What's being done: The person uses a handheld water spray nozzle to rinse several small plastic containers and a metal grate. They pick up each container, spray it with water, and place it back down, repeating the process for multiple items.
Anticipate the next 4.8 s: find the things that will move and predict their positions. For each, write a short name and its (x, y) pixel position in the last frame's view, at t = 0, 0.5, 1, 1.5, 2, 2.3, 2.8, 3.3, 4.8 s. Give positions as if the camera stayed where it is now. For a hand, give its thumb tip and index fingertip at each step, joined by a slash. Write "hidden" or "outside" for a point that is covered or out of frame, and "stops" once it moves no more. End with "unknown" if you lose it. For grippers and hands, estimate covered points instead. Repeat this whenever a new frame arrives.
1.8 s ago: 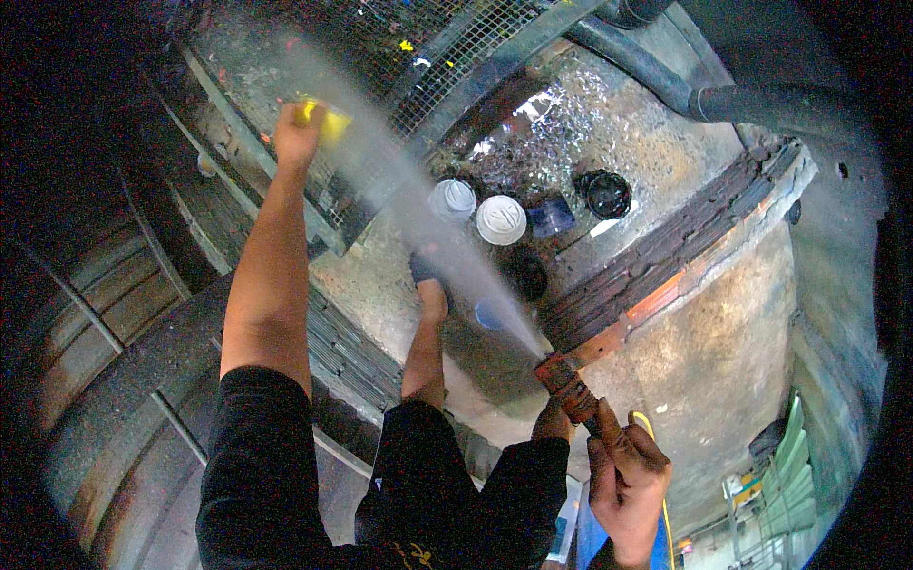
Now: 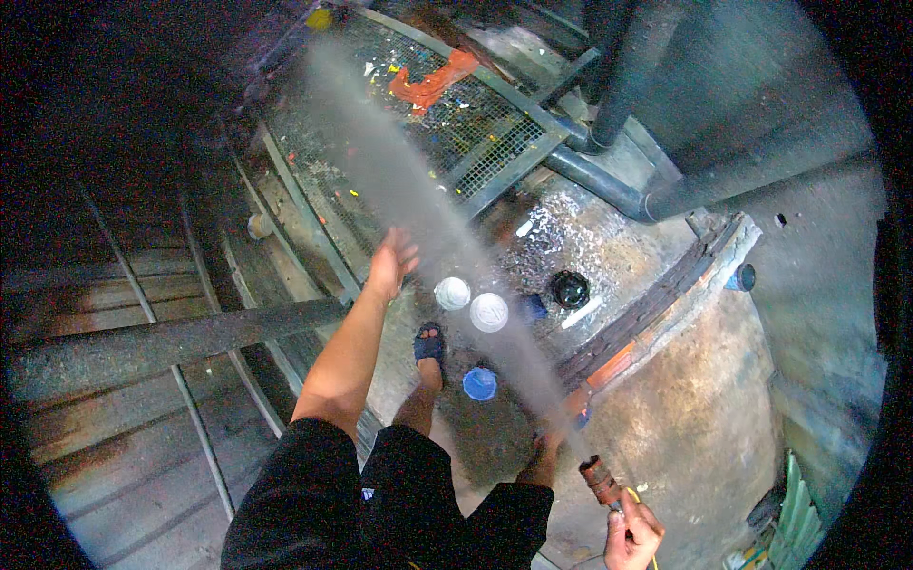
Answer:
red spray nozzle on yellow hose: (601, 482) (646, 481) (664, 476) (665, 457) (662, 463) (643, 450) (575, 443) (556, 421) (484, 379)
translucent white plastic tub: (488, 312) (488, 312) (488, 312) (488, 312) (502, 287) (389, 221) (393, 211) (392, 224) (382, 232)
left hand: (392, 229)/(404, 229) (412, 303)/(414, 306) (452, 358)/(452, 350) (482, 321)/(479, 325) (478, 298)/(477, 298) (391, 235)/(364, 212) (392, 229)/(386, 187) (397, 230)/(386, 196) (382, 214)/(349, 209)
right hand: (622, 513)/(630, 493) (646, 511)/(657, 497) (657, 506)/(667, 494) (653, 477)/(663, 472) (657, 487)/(662, 479) (643, 476)/(651, 468) (595, 470)/(598, 458) (578, 451)/(580, 449) (508, 425)/(509, 398)

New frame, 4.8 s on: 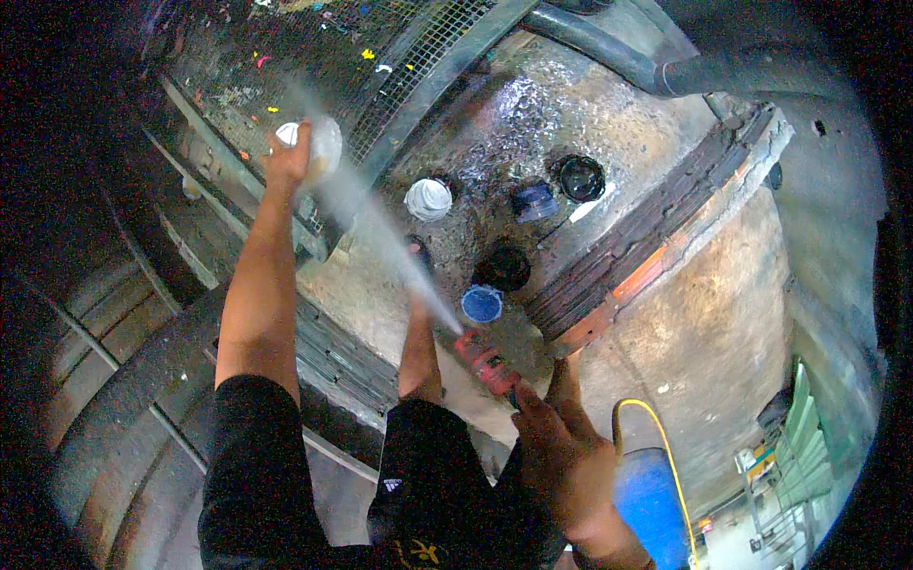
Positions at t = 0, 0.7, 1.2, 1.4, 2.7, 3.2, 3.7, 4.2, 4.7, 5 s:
red spray nozzle on yellow hose: (488, 363) (469, 328) (429, 283) (422, 275) (431, 266) (426, 269) (417, 260) (418, 257) (413, 252) (422, 247)
translucent white plastic tub: (312, 147) (305, 142) (306, 147) (304, 146) (307, 136) (293, 139) (291, 133) (297, 135) (290, 137) (297, 132)
left hand: (304, 126)/(264, 134) (311, 130)/(267, 117) (307, 135)/(285, 117) (306, 135)/(280, 113) (303, 130)/(288, 106) (297, 128)/(277, 114) (294, 135)/(273, 106) (296, 131)/(274, 107) (296, 132)/(272, 106) (299, 125)/(284, 101)
right hand: (533, 427)/(532, 392) (509, 396)/(512, 362) (464, 346)/(465, 309) (452, 332)/(455, 298) (458, 324)/(460, 299) (458, 323)/(458, 299) (451, 310)/(453, 288) (447, 302)/(450, 282) stops

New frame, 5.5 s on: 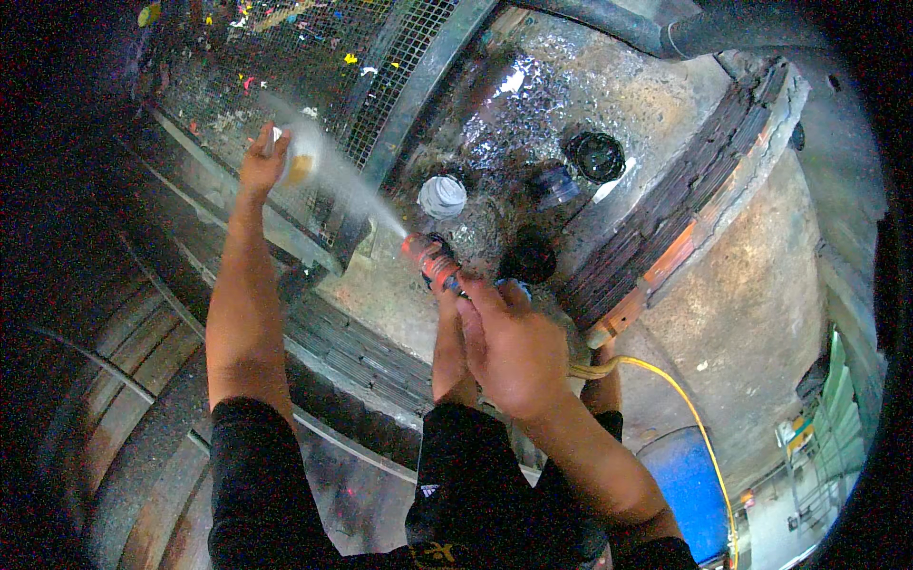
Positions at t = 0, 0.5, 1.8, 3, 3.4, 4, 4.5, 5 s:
red spray nozzle on yellow hose: (432, 259) (457, 261) (412, 172) (393, 163) stops
left hand: (293, 139)/(269, 125) (295, 137)/(269, 127) (287, 146)/(264, 130) (280, 135)/(255, 124) (282, 131)/(256, 122) (282, 132)/(256, 122) (279, 134)/(254, 122) (274, 126)/(246, 127)
right hand: (466, 311)/(466, 287) (500, 306)/(501, 282) (424, 169)/(437, 173) (399, 161)/(407, 165) (399, 162)/(408, 161) (400, 164)/(407, 161) stops

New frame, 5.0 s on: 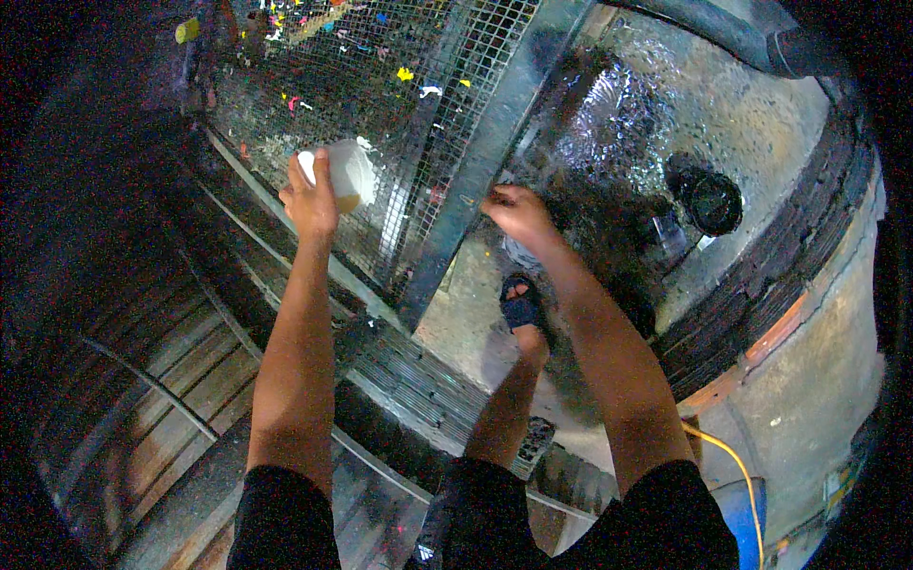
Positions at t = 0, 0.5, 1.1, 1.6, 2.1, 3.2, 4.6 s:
red spray nozzle on yellow hose: (472, 202) (465, 202) (466, 202) (465, 202) (464, 201) (461, 202) (454, 206)
left hand: (321, 158)/(290, 156) (317, 161)/(297, 162) (320, 156)/(290, 160) (319, 157)/(291, 158) (315, 156)/(295, 159) (312, 158)/(289, 159) (299, 158)/(285, 159)
right hand: (483, 205)/(487, 196) (473, 207)/(480, 200) (477, 207)/(480, 200) (473, 210)/(476, 203) (475, 211)/(477, 203) (472, 213)/(472, 206) (460, 215)/(458, 209)

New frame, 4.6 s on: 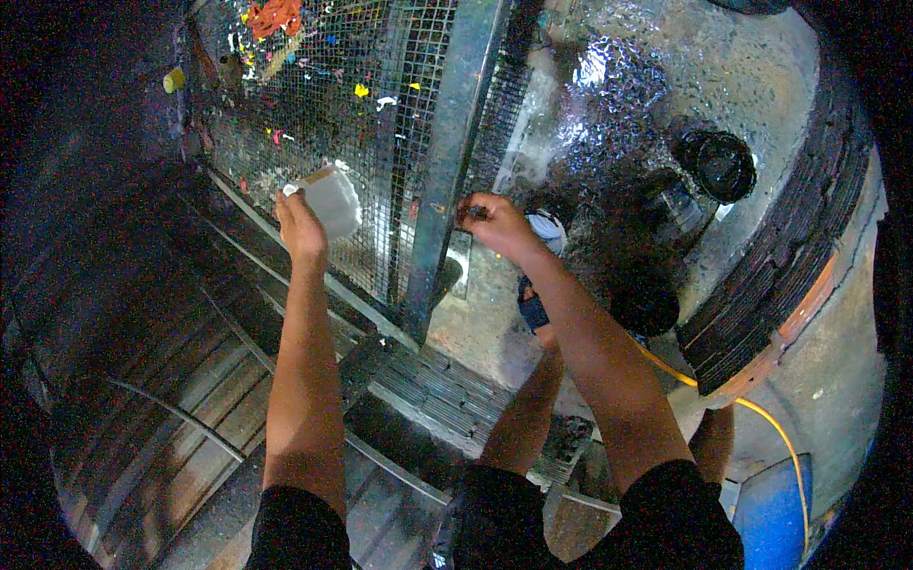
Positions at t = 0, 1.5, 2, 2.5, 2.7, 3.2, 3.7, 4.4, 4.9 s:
red spray nozzle on yellow hose: (454, 212) (464, 215) (458, 213) (459, 213) (458, 213) (463, 212) (544, 218) (778, 512) hidden
translucent white plastic tub: (325, 204) (331, 191) (329, 194) (328, 194) (327, 194) (330, 194) (304, 194) (286, 188) (247, 188)
left hand: (292, 187)/(283, 189) (296, 177)/(287, 181) (297, 173)/(287, 181) (297, 172)/(270, 185) (295, 171)/(268, 183) (299, 175)/(270, 194) (331, 213)/(258, 196) (314, 220)/(233, 172) (279, 211)/(200, 173)
right hand: (462, 221)/(459, 215) (466, 221)/(467, 217) (466, 221)/(468, 217) (467, 217)/(472, 214) (464, 219)/(467, 217) (474, 216)/(481, 214) (578, 251)/(591, 237) (774, 557)/(790, 537) unknown

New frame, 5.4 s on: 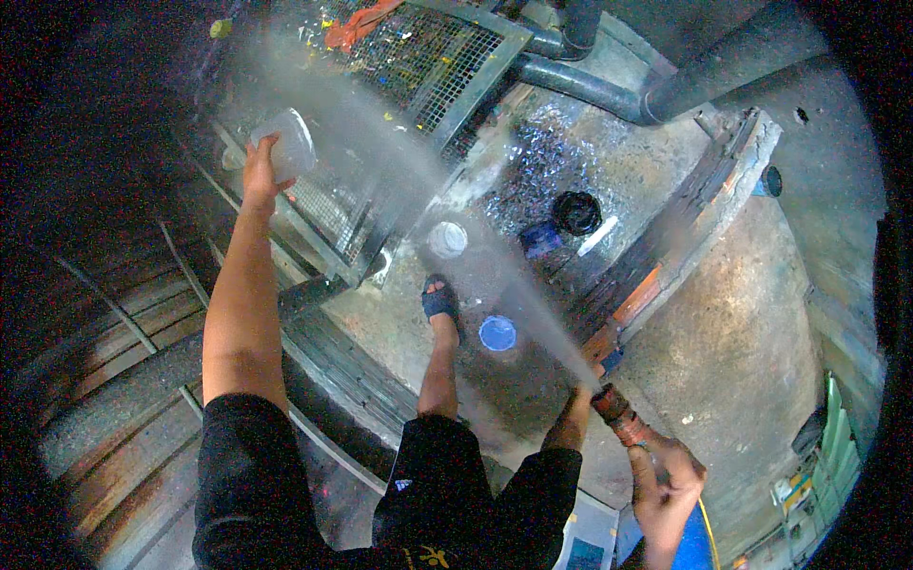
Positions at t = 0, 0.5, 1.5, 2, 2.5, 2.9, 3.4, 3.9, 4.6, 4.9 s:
red spray nozzle on yellow hose: (621, 415) (583, 429) (522, 342) (574, 393) (526, 377) (518, 375) (495, 371) (500, 359) stops
translucent white plastic tub: (284, 145) (281, 162) (305, 170) (280, 184) (267, 181) (276, 172) (282, 162) (307, 167) (313, 177) (286, 167)
left hand: (277, 135)/(266, 138) (270, 151)/(257, 149) (304, 160)/(275, 148) (256, 176)/(275, 171) (240, 174)/(260, 167) (251, 164)/(272, 161) (275, 152)/(269, 161) (283, 156)/(299, 156) (308, 187)/(309, 169) (263, 161)/(283, 158)
right hand: (634, 453)/(644, 439) (605, 464)/(611, 458) (551, 388)/(558, 373) (599, 428)/(604, 417) (562, 416)/(567, 401) (553, 414)/(557, 394) (524, 412)/(534, 392) (526, 395)/(538, 376) stops

